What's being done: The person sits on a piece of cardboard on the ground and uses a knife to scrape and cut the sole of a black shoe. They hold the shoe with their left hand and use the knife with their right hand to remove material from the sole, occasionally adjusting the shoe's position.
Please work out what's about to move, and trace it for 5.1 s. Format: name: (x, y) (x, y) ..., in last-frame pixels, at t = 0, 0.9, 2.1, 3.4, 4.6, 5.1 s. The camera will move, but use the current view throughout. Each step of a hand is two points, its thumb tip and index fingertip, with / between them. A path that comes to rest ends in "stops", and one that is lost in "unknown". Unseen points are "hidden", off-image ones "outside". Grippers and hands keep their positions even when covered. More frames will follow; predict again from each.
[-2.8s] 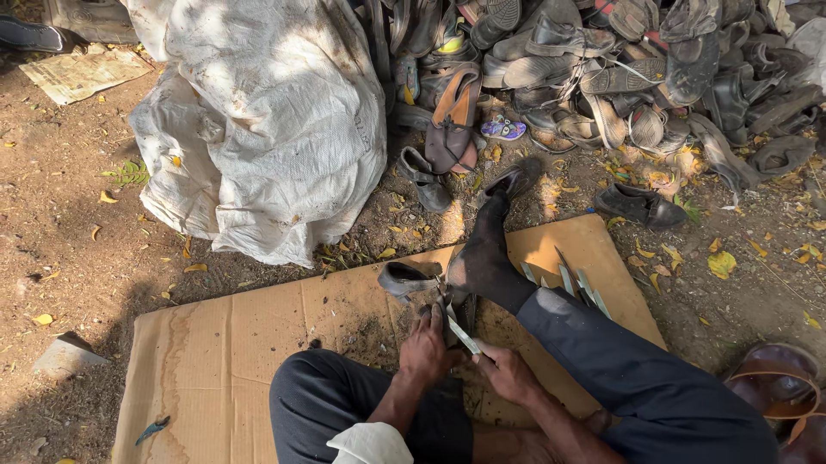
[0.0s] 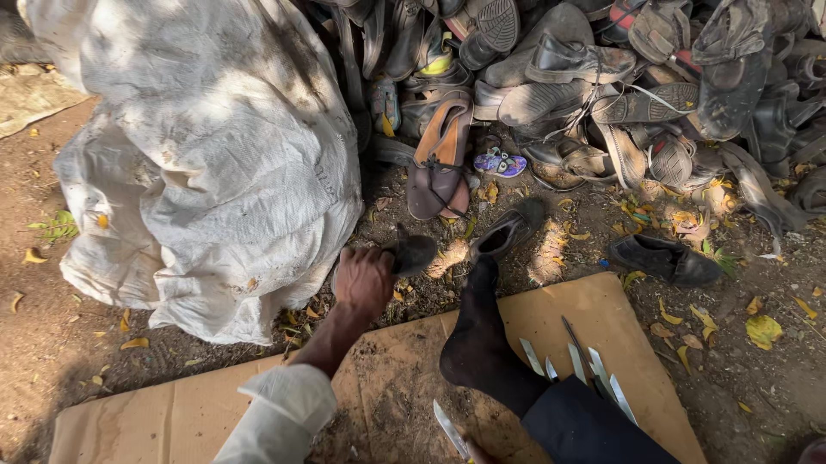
knife with yellow-tipped handle: hidden outside hidden (453, 438) (440, 455) outside
black shoe with buckle strap: (391, 259) (412, 395) (430, 403) stops
left hand: (391, 277)/(388, 271) (420, 394)/(420, 388) (426, 398)/(412, 400) (418, 411)/(415, 401) (419, 412)/(412, 410) (419, 414)/(413, 411)

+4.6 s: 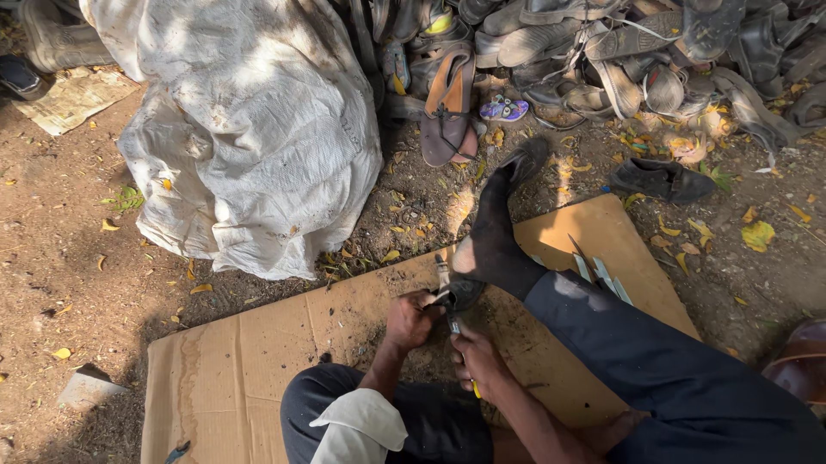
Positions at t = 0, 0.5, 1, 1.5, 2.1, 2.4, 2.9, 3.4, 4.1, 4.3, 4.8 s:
knife with yellow-tipped handle: (462, 351) (453, 364) (450, 389) (481, 374) (490, 380) (501, 389) (469, 397) (479, 374) (524, 380) (524, 365) (520, 351)
black shoe with buckle strap: (449, 296) (446, 301) (458, 307) (453, 298) (472, 298) (473, 307) (469, 301) (472, 303) (437, 343) stops
left hand: (440, 313)/(434, 314) (440, 316)/(435, 315) (453, 315)/(446, 312) (470, 326)/(458, 317) (500, 316)/(486, 323) (500, 320)/(490, 329) (483, 303)/(483, 307) (460, 332)/(475, 320) (479, 351)/(474, 334) (479, 350)/(475, 338) (480, 350)/(478, 341)
right hand: (453, 344)/(450, 336) (442, 357)/(439, 347) (444, 378)/(436, 384) (475, 362)/(467, 360) (478, 367)/(475, 376) (485, 364)/(480, 369) (458, 371)/(456, 371) (467, 370)/(469, 360) (522, 386)/(528, 382) (532, 377)/(541, 381) (521, 361)/(532, 366)

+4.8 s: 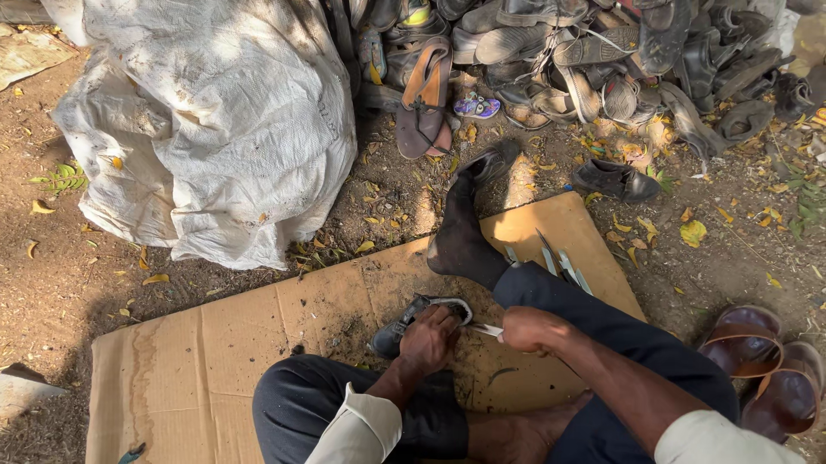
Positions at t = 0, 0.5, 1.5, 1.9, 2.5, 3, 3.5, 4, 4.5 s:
knife with yellow-tipped handle: (498, 333) (508, 334) (497, 331) (461, 349) (484, 335) (473, 337) (467, 316) (460, 333) (449, 367)
black shoe with buckle strap: (417, 326) (419, 326) (419, 323) (413, 319) (413, 313) (411, 320) (416, 310) (417, 302) (406, 315)
left hand: (461, 333)/(458, 324) (457, 332)/(463, 312) (458, 319)/(454, 310) (447, 301)/(445, 295) (448, 304)/(444, 296) (446, 304)/(444, 294) (448, 300)/(446, 291) (446, 291)/(444, 287) (440, 295)/(441, 290)
right hand: (499, 341)/(509, 347) (509, 337)/(508, 329) (489, 332)/(486, 331) (460, 351)/(461, 348) (477, 341)/(472, 331) (472, 340)/(470, 331) (463, 320)/(462, 318) (459, 340)/(454, 334) (456, 369)/(449, 354)

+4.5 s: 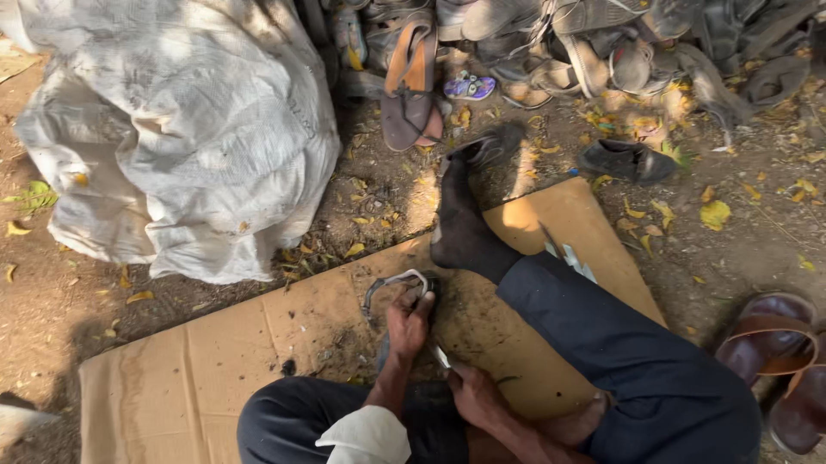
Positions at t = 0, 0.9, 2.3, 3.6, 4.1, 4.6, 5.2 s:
knife with yellow-tipped handle: (447, 365) (447, 312) (459, 327) (478, 345) (453, 343) (449, 358) (477, 349)
black shoe with buckle strap: (401, 314) (407, 275) (420, 275) (420, 278) (416, 268) (414, 273) (410, 290)
right hand: (454, 367)/(446, 352) (450, 327)/(447, 326) (459, 339)/(455, 331) (463, 335)/(463, 346) (444, 340)/(439, 348) (440, 337)/(432, 336) (460, 339)/(457, 333)

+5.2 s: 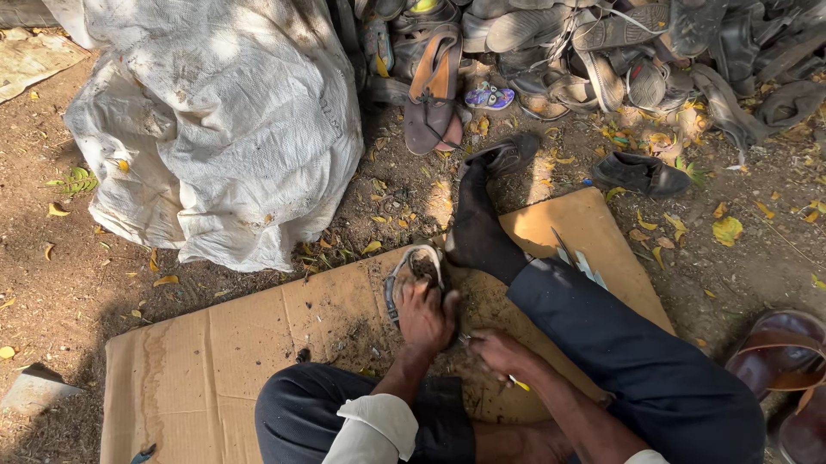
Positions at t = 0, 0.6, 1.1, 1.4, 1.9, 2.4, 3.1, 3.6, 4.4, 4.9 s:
knife with yellow-tipped handle: (485, 353) (508, 366) (476, 384) (463, 382) (474, 318) (471, 311) (482, 342) (464, 362) (474, 367) (497, 354)
black shoe with buckle strap: (421, 291) (429, 289) (428, 290) (420, 293) (405, 323) (405, 310) (408, 310) (406, 311) (414, 289) hidden
left hand: (453, 294)/(436, 296) (460, 294)/(449, 303) (456, 288)/(449, 305) (448, 284)/(444, 296) (442, 324)/(432, 316) (452, 301)/(436, 275) (446, 293)/(439, 269) (445, 291)/(436, 268) (425, 282)/(420, 273) (156, 402)/(149, 397)
right hand: (469, 343)/(466, 337) (497, 362)/(505, 374) (473, 380)/(467, 386) (461, 364)/(459, 366) (476, 321)/(483, 327) (469, 312)/(475, 318) (477, 339)/(475, 340) (458, 355)/(456, 363) (468, 375)/(475, 390) (479, 354)/(483, 361)

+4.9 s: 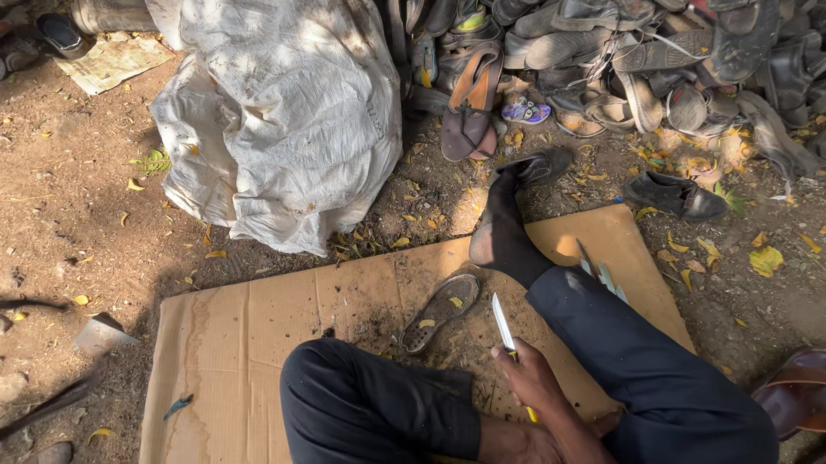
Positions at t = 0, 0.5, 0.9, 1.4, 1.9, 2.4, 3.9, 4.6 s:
knife with yellow-tipped handle: (512, 353) (495, 351) (517, 337) (490, 319) (456, 319) (465, 321) (443, 304) (497, 339)
dusty black slip-on shoe: (534, 169) (534, 169) (534, 169) (534, 169) (534, 169) (534, 169) (432, 285) (449, 282)
left hand: (204, 346)/(198, 342) (415, 369)/(394, 342) (414, 347)/(396, 322) (364, 245)/(346, 234) (422, 257)/(432, 260) (429, 261)/(450, 269) (354, 257)/(359, 255) (442, 304)/(442, 295)
right hand: (495, 350)/(499, 359) (495, 344)/(483, 341) (517, 333)/(507, 331) (489, 332)/(484, 329) (482, 340)/(472, 341) (475, 338)/(469, 333) (435, 301)/(433, 291) (496, 352)/(494, 337)

